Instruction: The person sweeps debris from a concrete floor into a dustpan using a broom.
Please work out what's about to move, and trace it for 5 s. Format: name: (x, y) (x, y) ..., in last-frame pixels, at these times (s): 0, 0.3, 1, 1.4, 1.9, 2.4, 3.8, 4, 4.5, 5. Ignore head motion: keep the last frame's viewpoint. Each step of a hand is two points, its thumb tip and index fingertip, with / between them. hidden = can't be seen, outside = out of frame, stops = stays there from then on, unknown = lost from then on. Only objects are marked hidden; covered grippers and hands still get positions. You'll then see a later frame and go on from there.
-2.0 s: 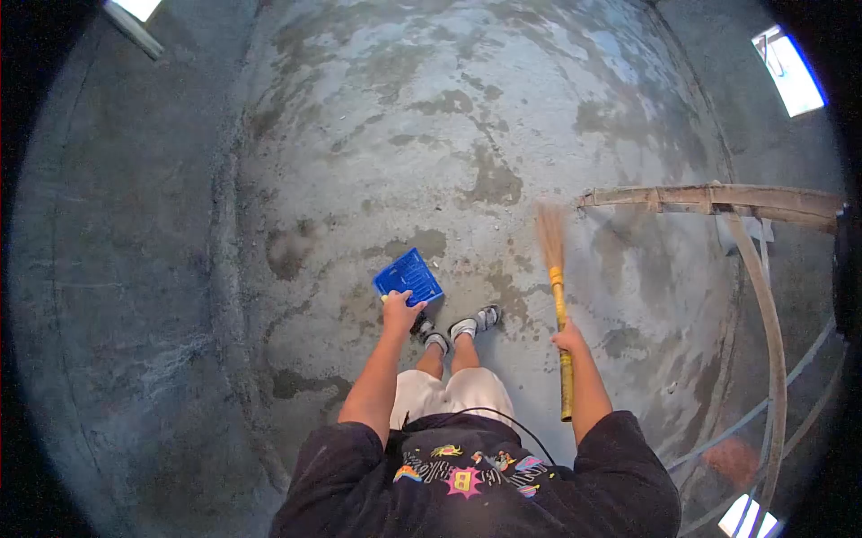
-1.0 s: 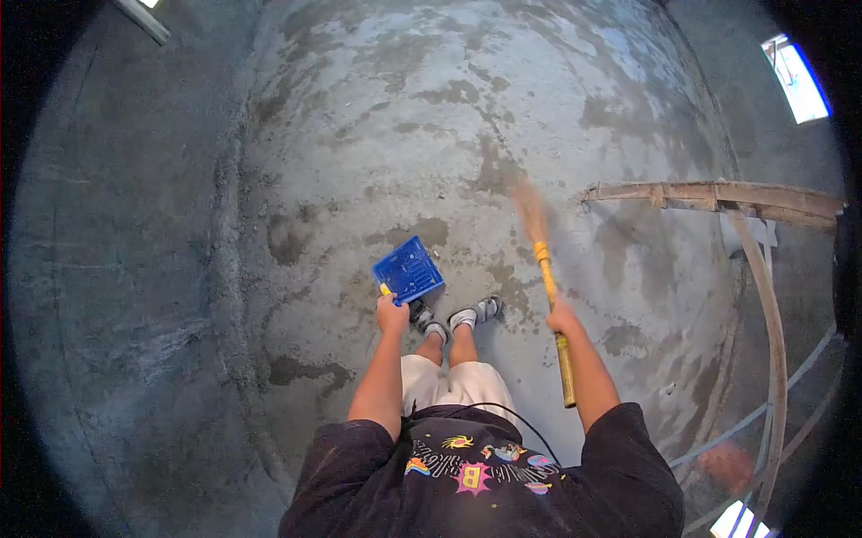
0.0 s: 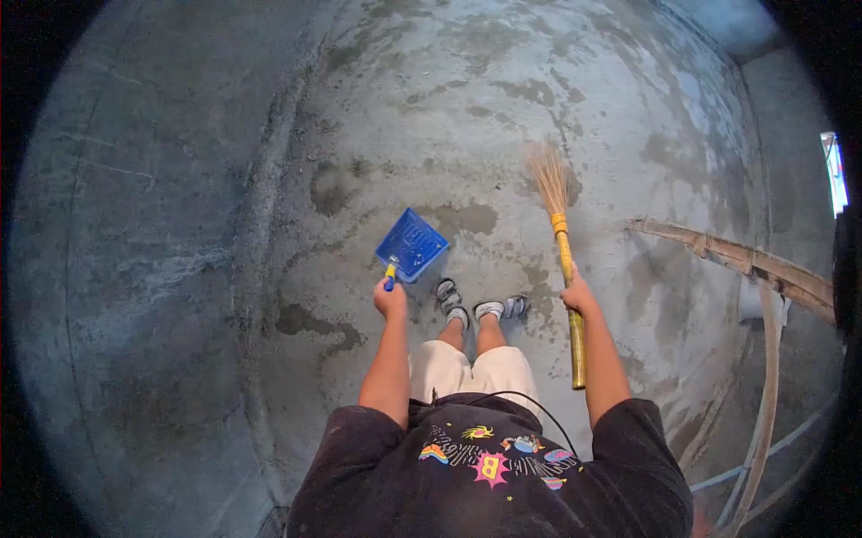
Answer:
straw broom with yellow handle: (564, 253) (497, 318) (602, 334) (605, 359) (601, 366) (591, 386) (608, 441) (609, 445) (616, 462) (611, 497)
left hand: (394, 284)/(389, 280) (398, 273)/(388, 268) (324, 295)/(344, 295) (267, 314)/(300, 270) (319, 442)/(397, 393) (533, 481)/(548, 448) (594, 454)/(596, 439) (593, 459)/(596, 446) (586, 488)/(594, 476) (596, 514)/(615, 498)
right hand: (565, 297)/(574, 265) (520, 354)/(517, 317) (590, 380)/(609, 349) (595, 393)/(612, 372) (591, 393)/(601, 370) (580, 409)/(596, 386) outside/(577, 532) (579, 534)/(578, 515) outside (606, 452)/(598, 431)

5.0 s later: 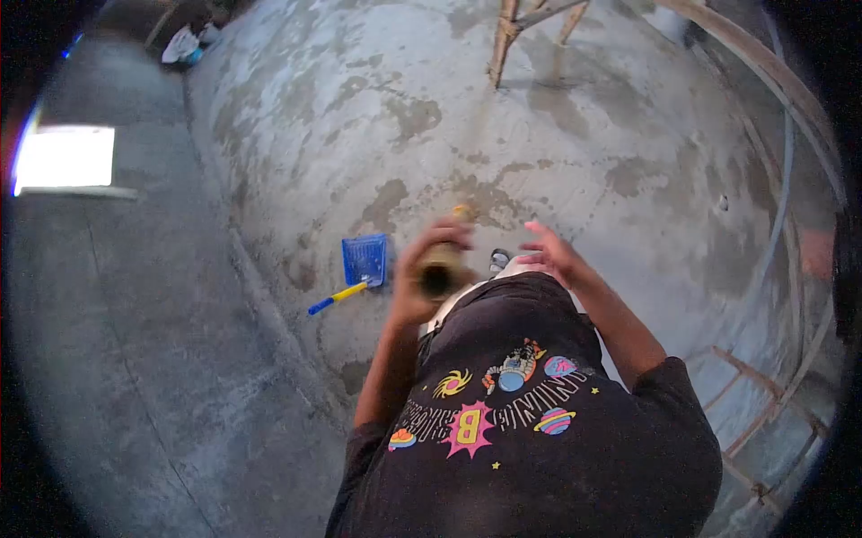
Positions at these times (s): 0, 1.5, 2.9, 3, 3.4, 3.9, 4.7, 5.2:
blue dustpan with yellow handle: (364, 264) (361, 263) (356, 265) (356, 265) (352, 268) (356, 267) (339, 283) (338, 284)
straw broom with yellow handle: (448, 242) (526, 291) (454, 275) (431, 299) (389, 306) (431, 296) (453, 265) (369, 318)
left hand: (475, 279)/(465, 240) (326, 304)/(316, 304) (313, 296)/(308, 295) (319, 296)/(314, 296) (307, 302)/(304, 299) (316, 292)/(313, 292) (300, 303)/(297, 302) (303, 304)/(300, 304)
right hand: (529, 228)/(522, 222) (518, 307)/(536, 280) (455, 304)/(463, 274) (436, 326)/(441, 297) (399, 338)/(401, 309) (431, 319)/(441, 292) (450, 291)/(462, 260) (376, 348)/(380, 324)

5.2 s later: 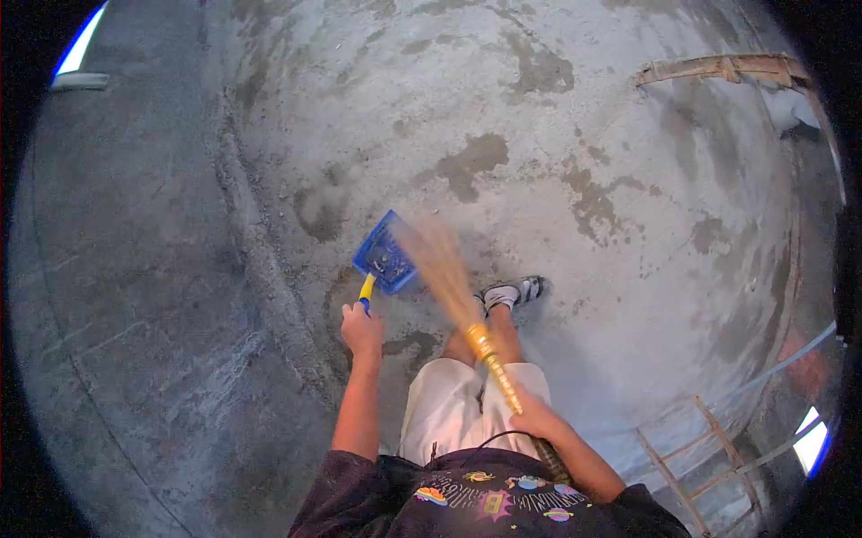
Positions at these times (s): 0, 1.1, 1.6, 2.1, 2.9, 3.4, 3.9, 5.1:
blue dustpan with yellow handle: (387, 254) (365, 269) (330, 289) (319, 308) (311, 311) (286, 314) (275, 311) (268, 309)
straw broom with yellow handle: (496, 369) (524, 285) (450, 339) (457, 179) (439, 299) (385, 217) (349, 285) (316, 255)
left hand: (370, 313)/(363, 310) (334, 346)/(327, 345) (334, 339)/(328, 342) (321, 365)/(316, 368) (313, 357)/(309, 362) (290, 346)/(287, 349) (279, 361)/(276, 365) (274, 365)/(270, 370)
right hand: (515, 422)/(512, 380) (546, 327)/(538, 280) (484, 368)/(464, 335) (478, 218)/(463, 164) (491, 326)/(456, 294) (409, 241)/(391, 210) (383, 315)/(360, 277) (340, 288)/(321, 250)

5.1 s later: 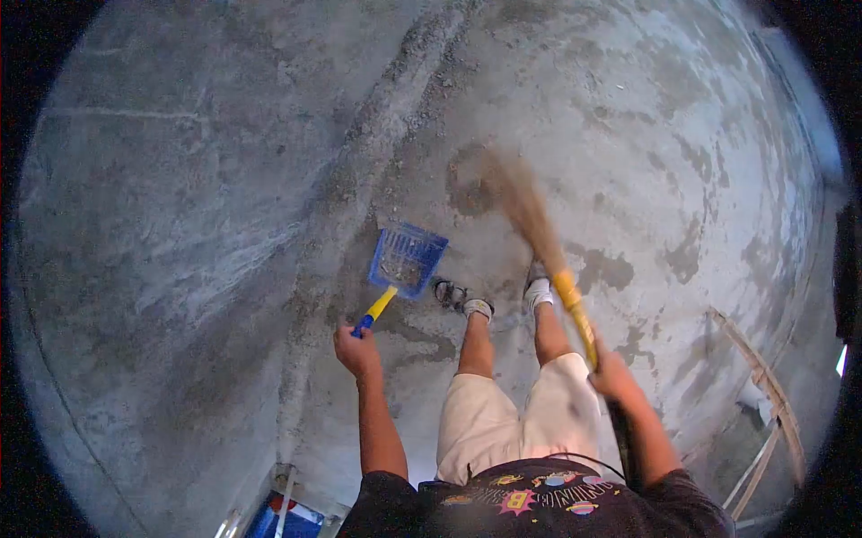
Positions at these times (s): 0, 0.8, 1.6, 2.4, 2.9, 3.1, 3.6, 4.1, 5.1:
blue dustpan with yellow handle: (405, 262) (388, 269) (354, 253) (343, 257) (347, 258) (337, 259) (342, 266) (336, 273) (348, 287)
straw broom with yellow handle: (579, 316) (521, 349) (526, 156) (527, 244) (511, 173) (471, 267) (489, 305) (513, 185) (593, 367)
left hand: (364, 331)/(353, 332) (351, 353)/(343, 354) (319, 300)/(313, 302) (318, 313)/(310, 314) (319, 327)/(311, 327) (322, 303)/(314, 302) (312, 338)/(306, 341) (316, 347)/(309, 347) (342, 350)/(336, 354)
right hand: (596, 375)/(598, 326) (549, 409)/(544, 359) (542, 188)/(526, 146) (574, 314)/(558, 253) (533, 205)/(516, 167) (502, 307)/(502, 296) (541, 369)/(517, 316) (526, 217)/(530, 206) (598, 430)/(612, 379)

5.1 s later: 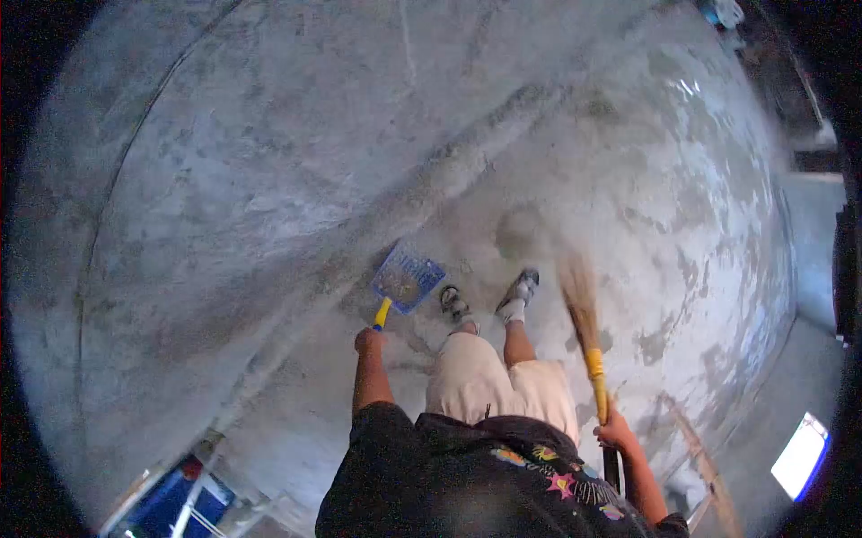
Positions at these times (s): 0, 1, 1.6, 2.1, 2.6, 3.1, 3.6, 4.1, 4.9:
blue dustpan with yellow handle: (407, 280) (586, 228) (680, 310) (601, 346) (570, 345) (555, 271) (562, 218) (603, 222) (657, 204)
straw broom with yellow handle: (598, 386) (626, 426) (572, 477) (559, 469) (560, 449) (557, 437) (602, 428) (642, 389) (690, 279)
left hand: (381, 332)/(371, 335) (475, 390)/(464, 389) (535, 425)/(527, 425) (506, 403)/(499, 405) (475, 418)/(469, 421) (472, 364)/(464, 366) (497, 263)/(492, 268) (563, 233)/(560, 235) (649, 199)/(639, 197)
right hand: (596, 432)/(608, 397) (611, 440)/(621, 428) (556, 484)/(561, 482) (546, 477)/(547, 474) (548, 458)/(555, 448) (541, 451)/(540, 450) (583, 443)/(582, 444) (624, 407)/(624, 406) (690, 296)/(688, 287)

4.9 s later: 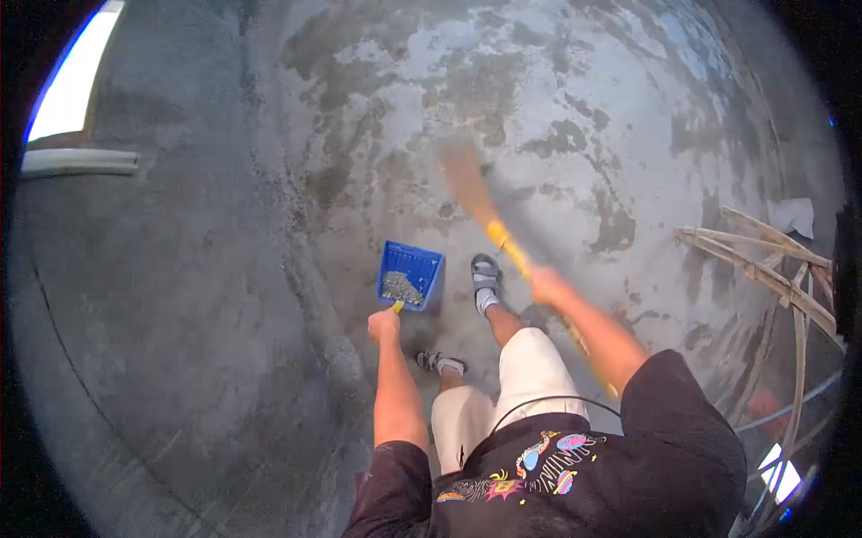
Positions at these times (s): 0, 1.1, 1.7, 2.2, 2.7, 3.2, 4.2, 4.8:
blue dustpan with yellow handle: (408, 277) (388, 308) (363, 368) (356, 381) (362, 402) (363, 394) (370, 401) (365, 411)
straw broom with yellow handle: (524, 265) (482, 352) (457, 294) (436, 402) (394, 291) (436, 420) (433, 372) (408, 378)
left hand: (390, 309)/(386, 317) (388, 360)/(386, 358) (377, 418)/(374, 415) (375, 424)/(372, 421) (375, 445)/(375, 444) (363, 432)/(366, 437) (378, 435)/(380, 438) (380, 452)/(381, 452)
right hand: (538, 289)/(531, 272) (526, 368)/(500, 348) (486, 326)/(468, 296) (474, 423)/(446, 400) (417, 310)/(394, 282) (475, 427)/(446, 417) (462, 383)/(462, 377) (448, 415)/(425, 379)

